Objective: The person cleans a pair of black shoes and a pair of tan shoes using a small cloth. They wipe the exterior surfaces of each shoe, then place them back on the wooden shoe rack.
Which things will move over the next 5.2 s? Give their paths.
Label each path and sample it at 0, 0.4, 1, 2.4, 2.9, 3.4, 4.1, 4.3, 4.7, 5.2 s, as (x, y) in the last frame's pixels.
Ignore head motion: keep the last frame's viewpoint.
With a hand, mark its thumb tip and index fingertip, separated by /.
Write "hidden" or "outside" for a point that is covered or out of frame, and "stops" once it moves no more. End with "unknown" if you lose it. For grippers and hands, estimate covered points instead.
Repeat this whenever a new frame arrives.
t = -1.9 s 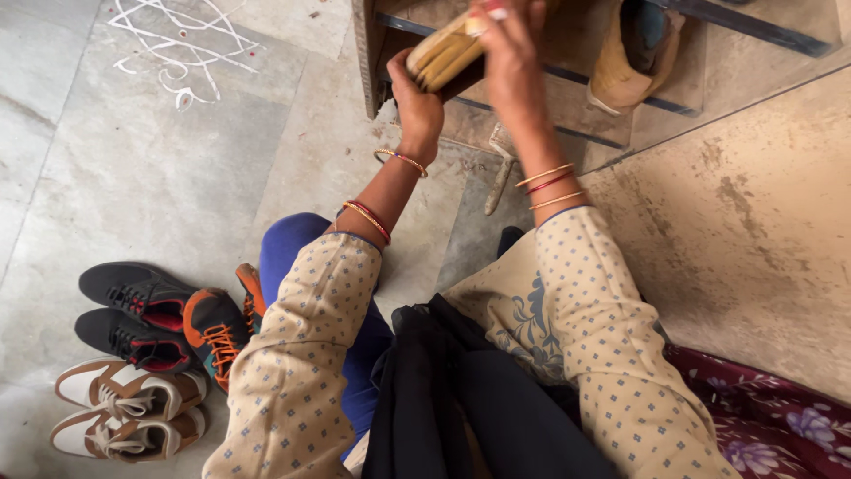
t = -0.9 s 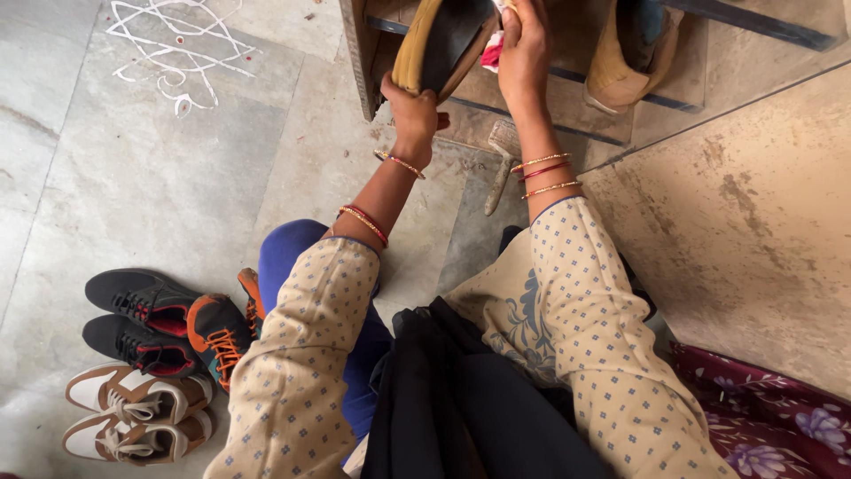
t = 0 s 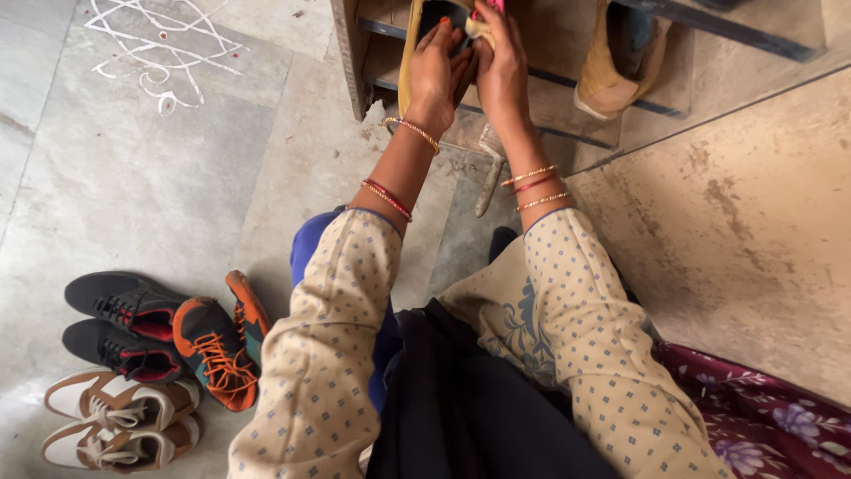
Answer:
tan slip-on shoe: (443, 20) (444, 19) (451, 35) (451, 53) (428, 15) (436, 2) (427, 8) (425, 8) stops
small pink and white cloth: (484, 19) (480, 25) (463, 24) (500, 11) (472, 39) (476, 31) (467, 9) (475, 20) (605, 24) (604, 53)
left hand: (444, 28)/(447, 21) (422, 13)/(449, 8) (437, 36)/(457, 41) (431, 49)/(447, 45) (416, 6)/outside outside (405, 12)/outside (411, 12)/outside (492, 34)/outside (550, 69)/(545, 33)
right hand: (485, 42)/(483, 6) (482, 50)/(475, 13) (470, 44)/(458, 15) (506, 38)/outside (460, 70)/(474, 27) (464, 34)/(458, 46) (458, 18)/(456, 11) (466, 29)/(466, 15) (601, 49)/(613, 13) (583, 81)/(613, 54)

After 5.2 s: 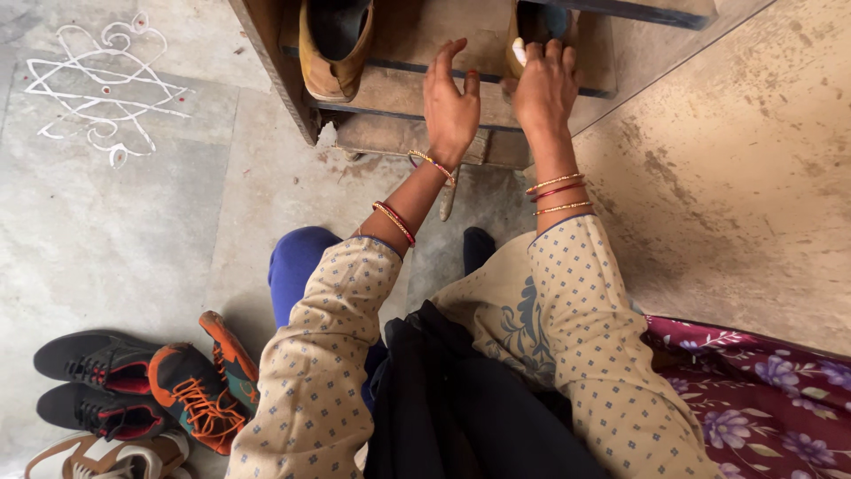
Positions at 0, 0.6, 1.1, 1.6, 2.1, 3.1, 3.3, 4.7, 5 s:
tan slip-on shoe: (543, 29) (462, 52) (461, 62) (467, 69) (445, 78) (435, 74) (435, 81) (435, 92) (440, 91)
small pink and white cloth: (521, 51) (494, 62) (474, 71) (502, 65) (441, 38) (429, 58) (454, 47) (429, 56) (464, 29)
left hand: (471, 72)/(459, 39) (425, 41)/(427, 25) (441, 55)/(446, 43) (445, 53)/(467, 53) (416, 65)/(443, 49) (400, 63)/(435, 57) (411, 70)/(443, 65) (420, 70)/(448, 80) (415, 72)/(445, 74)
right hand: (508, 80)/(529, 50) (435, 121)/(438, 102) (476, 79)/(477, 61) (493, 65)/(497, 58) (449, 75)/(429, 38) (433, 75)/(424, 58) (463, 53)/(462, 42) (445, 64)/(430, 48) (476, 47)/(462, 22)

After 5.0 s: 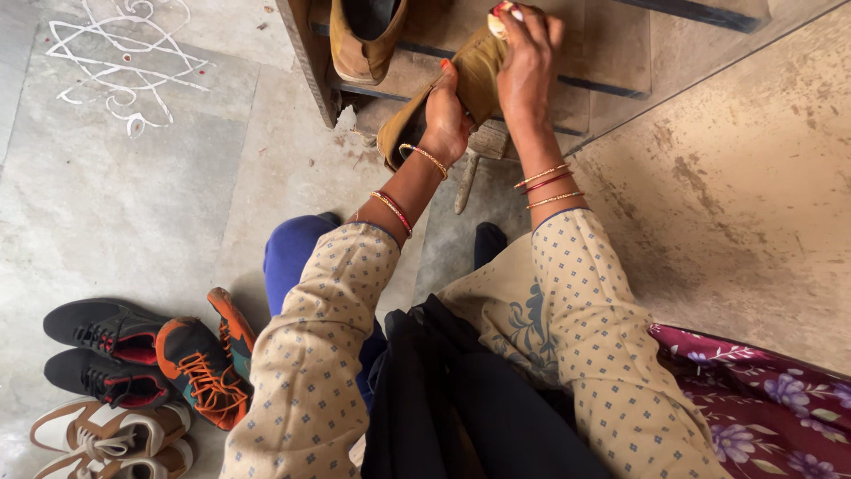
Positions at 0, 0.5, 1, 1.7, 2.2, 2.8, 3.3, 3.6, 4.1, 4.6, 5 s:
small pink and white cloth: (501, 19) (482, 27) (447, 43) (515, 27) (462, 35) (528, 32) (525, 44) (512, 52) (542, 37) (545, 23) (492, 21)
left hand: (444, 60)/(474, 64) (440, 62)/(461, 65) (431, 52)/(465, 59) (434, 48)/(451, 65) (435, 44)/(464, 52) (434, 51)/(449, 58) (430, 49)/(458, 54) (421, 50)/(450, 51) (419, 50)/(447, 53) (434, 58)/(452, 58) (443, 60)/(467, 64)
right hand: (512, 39)/(501, 11) (494, 46)/(482, 24) (441, 60)/(438, 49) (524, 41)/(513, 22) (464, 48)/(452, 39) (531, 45)/(540, 10) (524, 47)/(522, 41) (509, 53)/(510, 51) (553, 30)/(543, 30) (555, 17)/outside (494, 41)/(481, 19)

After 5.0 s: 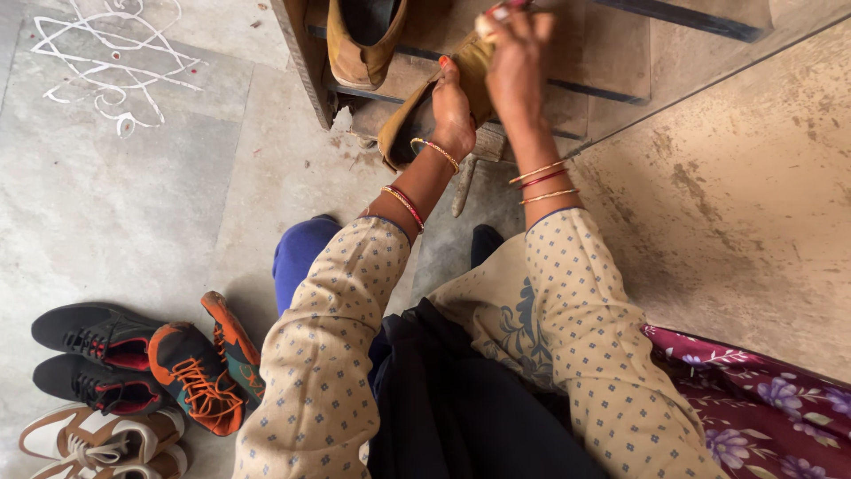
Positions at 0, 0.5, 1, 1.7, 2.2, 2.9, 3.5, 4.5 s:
small pink and white cloth: (495, 20) (502, 18) (455, 40) (486, 20) (523, 13) (526, 41) (524, 29) (516, 16)
left hand: (444, 58)/(468, 63) (437, 55)/(453, 69) (429, 51)/(467, 56) (431, 45)/(462, 50) (427, 43)/(449, 53) (443, 44)/(479, 47) (481, 61)/(488, 67) (473, 59)/(482, 71)
right hand: (497, 40)/(484, 18) (509, 34)/(502, 18) (451, 62)/(454, 59) (481, 51)/(473, 37) (526, 35)/(518, 8) (527, 56)/(535, 17) (524, 43)/(537, 4) (519, 25)/outside

